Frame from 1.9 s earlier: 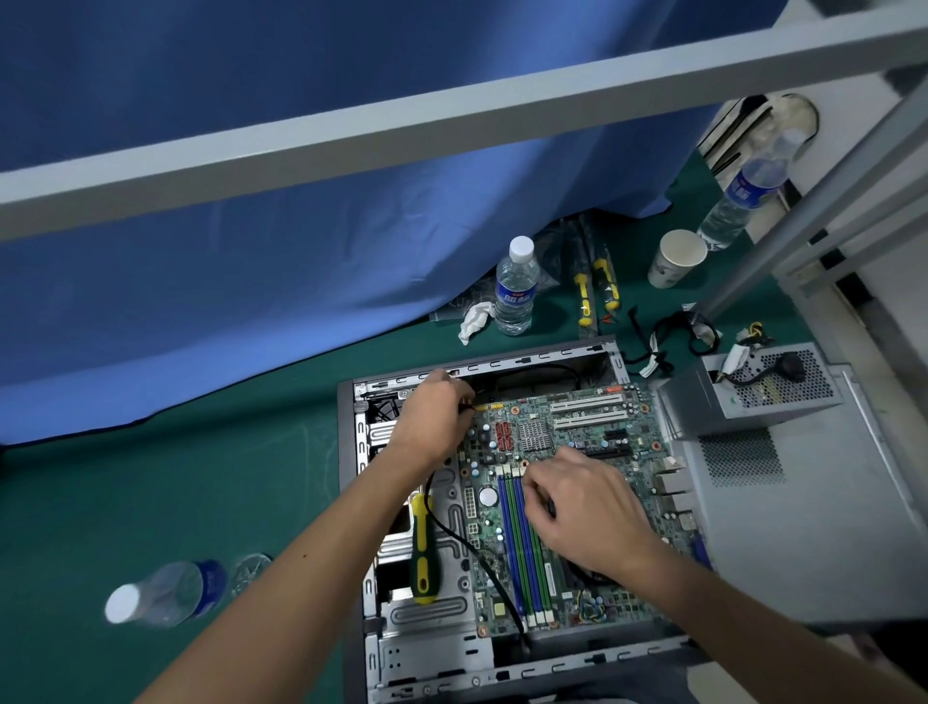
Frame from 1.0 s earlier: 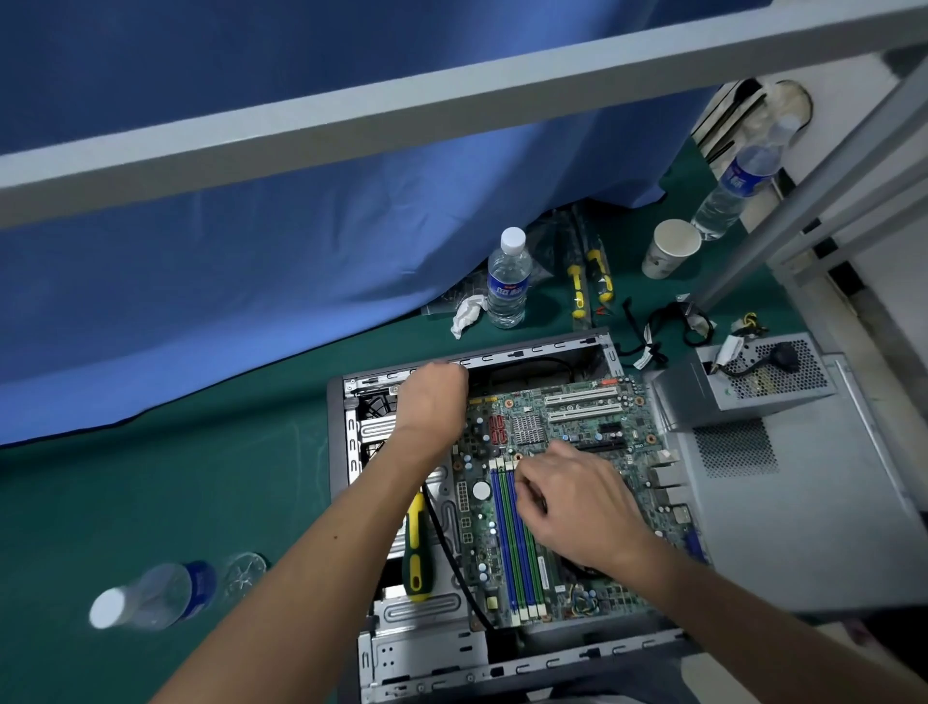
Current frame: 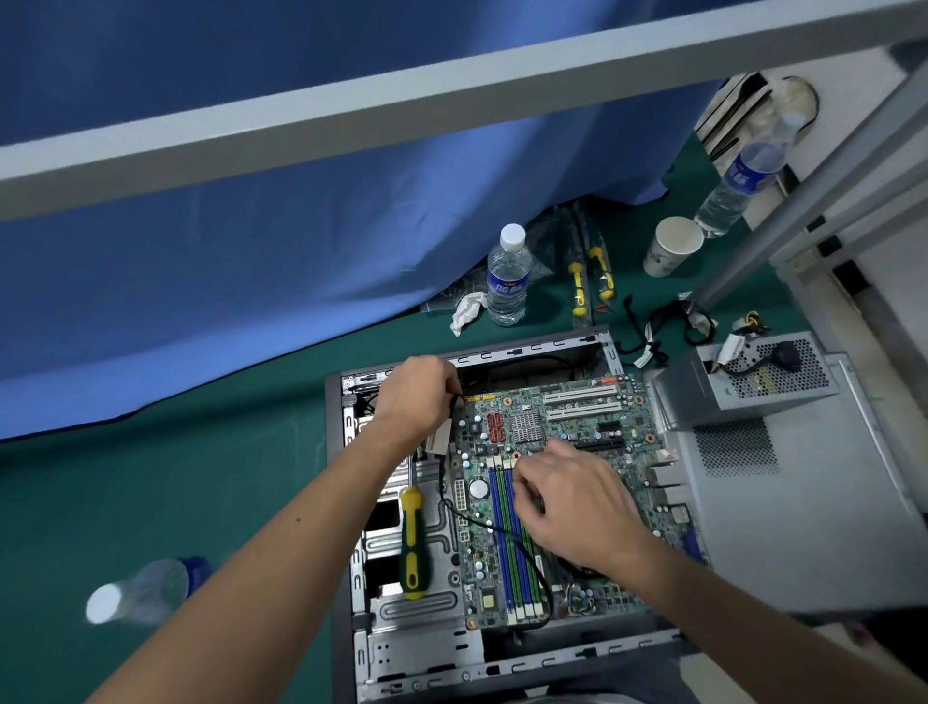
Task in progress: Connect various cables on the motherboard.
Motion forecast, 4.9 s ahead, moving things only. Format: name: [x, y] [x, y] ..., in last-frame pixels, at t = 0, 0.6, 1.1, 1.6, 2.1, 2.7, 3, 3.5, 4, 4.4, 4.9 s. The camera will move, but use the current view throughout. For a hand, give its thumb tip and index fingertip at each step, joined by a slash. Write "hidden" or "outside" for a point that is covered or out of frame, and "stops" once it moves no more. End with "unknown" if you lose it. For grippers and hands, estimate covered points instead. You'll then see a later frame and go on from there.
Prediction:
green motherboard with black cooler fan: [570, 501] [570, 502] [575, 505] [570, 507] [567, 504] [565, 504] [566, 492] [561, 480] stops
short black cable with plug and white tag: [744, 361] [744, 361] [744, 361] [744, 361] [744, 361] [744, 361] [744, 361] [744, 361] [735, 381] [745, 398] [715, 439]
left hand: [444, 392]/[456, 394] [444, 396]/[458, 394] [443, 394]/[457, 392] [432, 396]/[449, 395] [425, 411]/[452, 388] [592, 577]/[570, 461] [597, 563]/[564, 464] [602, 551]/[569, 432] [611, 551]/[576, 438] [610, 550]/[573, 432] [701, 517]/[665, 471]
right hand: [518, 487]/[524, 497] [518, 482]/[523, 496] [524, 485]/[527, 500] [518, 490]/[522, 505] [517, 482]/[521, 495] [631, 444]/[627, 434] [699, 461]/[693, 451] [753, 448]/[740, 434] [781, 390]/[764, 368] [756, 428]/[751, 419] [749, 513]/[729, 508]

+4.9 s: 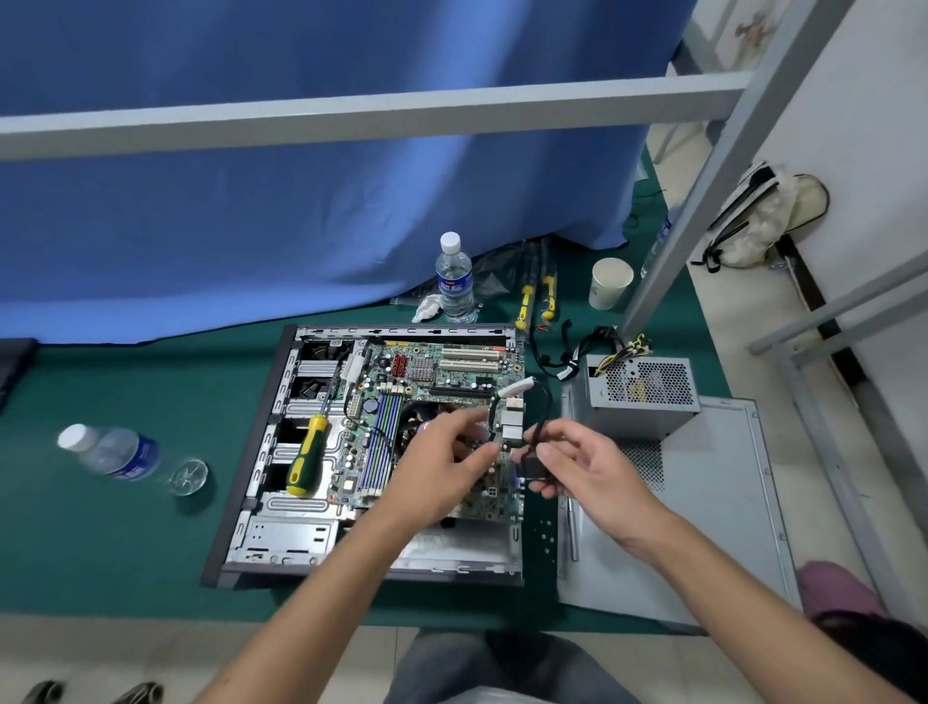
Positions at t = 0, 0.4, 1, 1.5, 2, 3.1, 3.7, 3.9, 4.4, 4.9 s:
short black cable with plug and white tag: [531, 392] [514, 396] [480, 422] [480, 461] [470, 420] [481, 437] [493, 443] [494, 434] [479, 448] [476, 464]
left hand: [498, 443]/[491, 412] [482, 454]/[490, 437] [437, 460]/[450, 460] [423, 494]/[416, 493] [414, 471]/[424, 463] [461, 513]/[458, 490] [494, 509]/[489, 484] [485, 503]/[482, 479] [483, 525]/[479, 508] [511, 522]/[502, 518]
right hand: [538, 449]/[525, 443] [527, 452]/[512, 448] [450, 486]/[445, 464] [435, 513]/[429, 479] [475, 472]/[465, 457] [496, 484]/[497, 458] [518, 482]/[514, 457] [518, 472]/[514, 447] [514, 466]/[509, 447] [512, 476]/[507, 462]

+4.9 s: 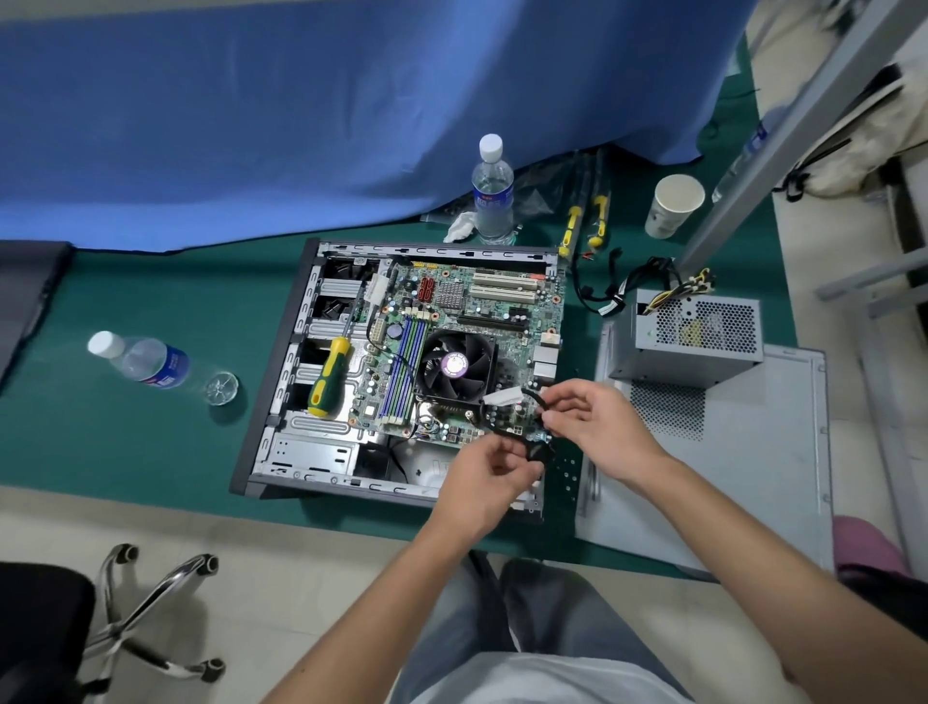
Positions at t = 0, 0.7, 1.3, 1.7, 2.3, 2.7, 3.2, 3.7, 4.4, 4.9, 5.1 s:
short black cable with plug and white tag: [505, 401] [499, 422] [524, 430] [503, 443] [493, 445] [487, 426] [504, 407] [504, 447] [506, 453] [508, 444] [497, 423]
left hand: [536, 463]/[527, 458] [483, 435]/[479, 429] [460, 406]/[466, 314] [458, 411]/[464, 319] [459, 413]/[464, 325] [458, 414]/[464, 327] [457, 416]/[463, 327] [457, 413]/[463, 323] [459, 411]/[464, 321] [505, 449]/[489, 455] [494, 432]/[485, 442]
right hand: [542, 417]/[538, 402] [541, 419]/[535, 410] [551, 419]/[545, 411] [546, 440]/[536, 431] [542, 447]/[535, 437] [538, 425]/[526, 415] [546, 419]/[538, 401] [539, 427]/[528, 419] [543, 437]/[534, 423] [541, 431]/[533, 416] [538, 425]/[528, 414]

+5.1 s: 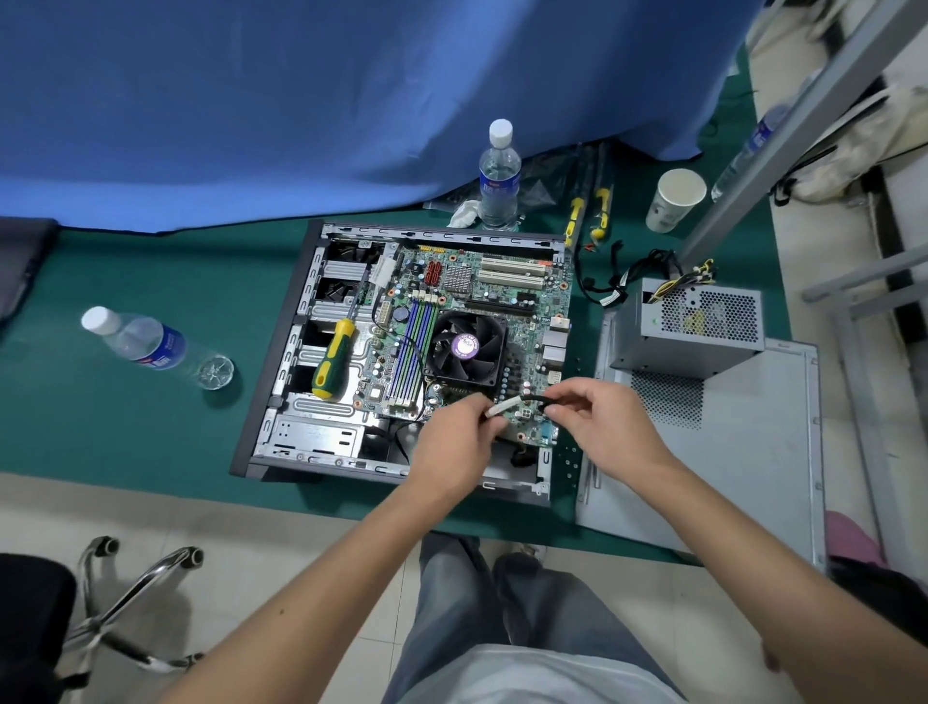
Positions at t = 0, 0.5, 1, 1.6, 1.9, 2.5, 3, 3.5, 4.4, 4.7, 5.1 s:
short black cable with plug and white tag: [506, 406] [505, 401] [496, 428] [490, 427] [491, 422] [493, 424] [494, 426] [493, 424] [501, 424] [502, 401] [501, 387]
left hand: [503, 415]/[494, 425] [505, 409]/[488, 425] [468, 367]/[474, 301] [461, 394]/[483, 301] [461, 393]/[481, 300] [462, 396]/[480, 304] [463, 398]/[480, 306] [461, 396]/[479, 305] [491, 426]/[475, 439] [491, 388]/[486, 416] [458, 367]/[453, 402]
right hand: [547, 409]/[537, 397] [542, 410]/[534, 399] [533, 410]/[526, 399] [541, 409]/[545, 416] [524, 412]/[534, 408] [545, 412]/[556, 414] [549, 411]/[553, 410] [546, 406]/[554, 409] [514, 407]/[511, 407] [504, 401]/[515, 403] [520, 392]/[516, 397]

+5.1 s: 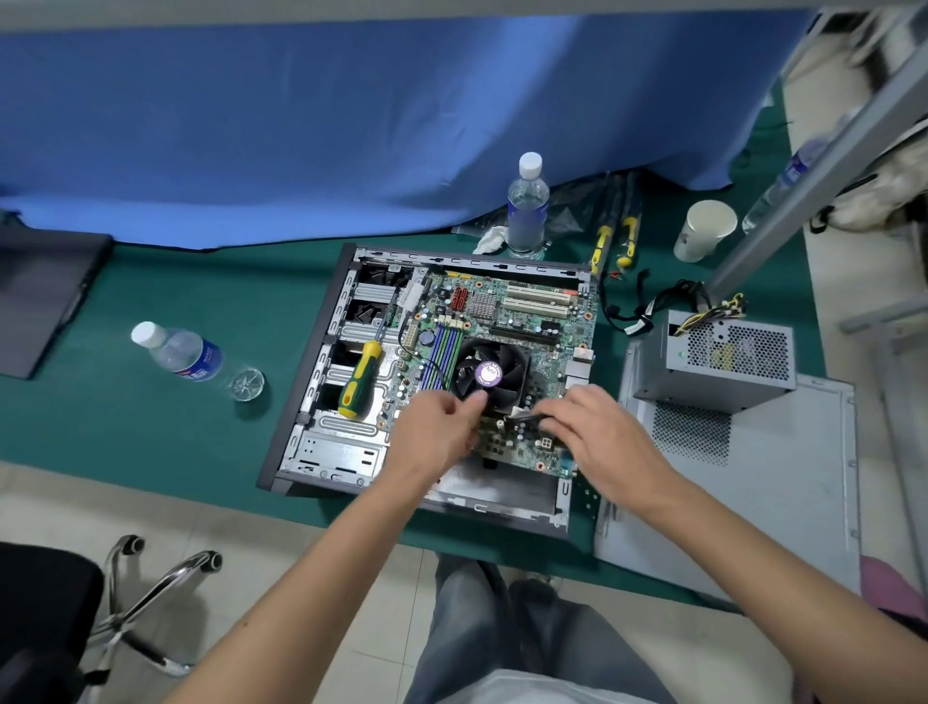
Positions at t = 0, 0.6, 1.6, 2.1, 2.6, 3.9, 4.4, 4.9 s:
green motherboard with black cooler fan: [490, 369] [493, 367] [530, 356] [504, 375] [488, 376] [487, 382] [488, 373] [488, 373]
short black cable with plug and white tag: [523, 415] [469, 376] stops
black cable with orange connector: hidden hidden hidden hidden [523, 265] [523, 265] [542, 282] [533, 295]
left hand: [481, 392]/[475, 426] [464, 365]/[440, 346] [469, 390]/[494, 316] [445, 405]/[470, 334] [444, 411]/[454, 357] [453, 409]/[473, 364] [460, 418]/[471, 362] [462, 414]/[477, 354]
right hand: [542, 420]/[538, 424] [518, 375]/[528, 358] [520, 338]/[530, 317] [472, 359]/[491, 331] [481, 380]/[481, 360] [548, 348]/[535, 352] [538, 338]/[545, 309] [517, 328]/[493, 305]

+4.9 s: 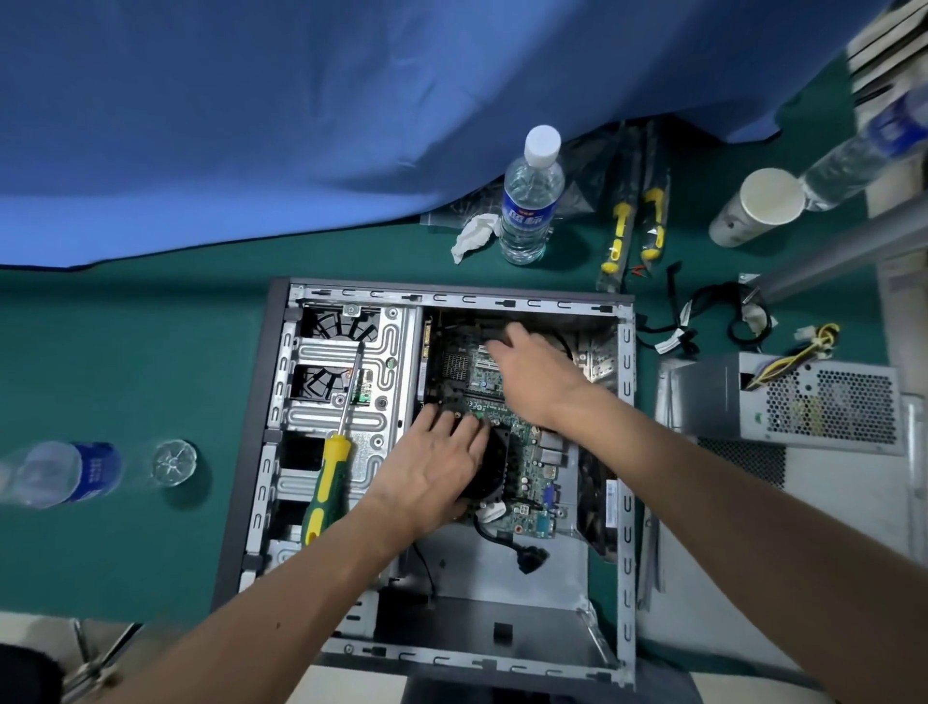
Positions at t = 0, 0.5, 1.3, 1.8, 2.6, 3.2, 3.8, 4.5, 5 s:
green motherboard with black cooler fan: [494, 434] [495, 431] [498, 433] [496, 429] [502, 425] [509, 424] stops
black cable with orange connector: [551, 335] [553, 316] [563, 320] [545, 321] [546, 318] [541, 317] [543, 319] [572, 329] [553, 350]
left hand: [467, 496]/[478, 412] [468, 492]/[477, 409] [474, 496]/[476, 419] [478, 495]/[475, 419] [488, 478]/[481, 408] [504, 479]/[511, 399] [523, 480]/[523, 399] [571, 339]/[567, 347] [508, 468]/[513, 399]
right hand: [530, 376]/[492, 340] [530, 387]/[481, 361] [566, 366]/[558, 328] [547, 375]/[549, 374] [552, 341]/[544, 347] [553, 339]/[544, 342] [570, 332]/[556, 333] [622, 270]/[598, 284] [614, 267]/[598, 283]

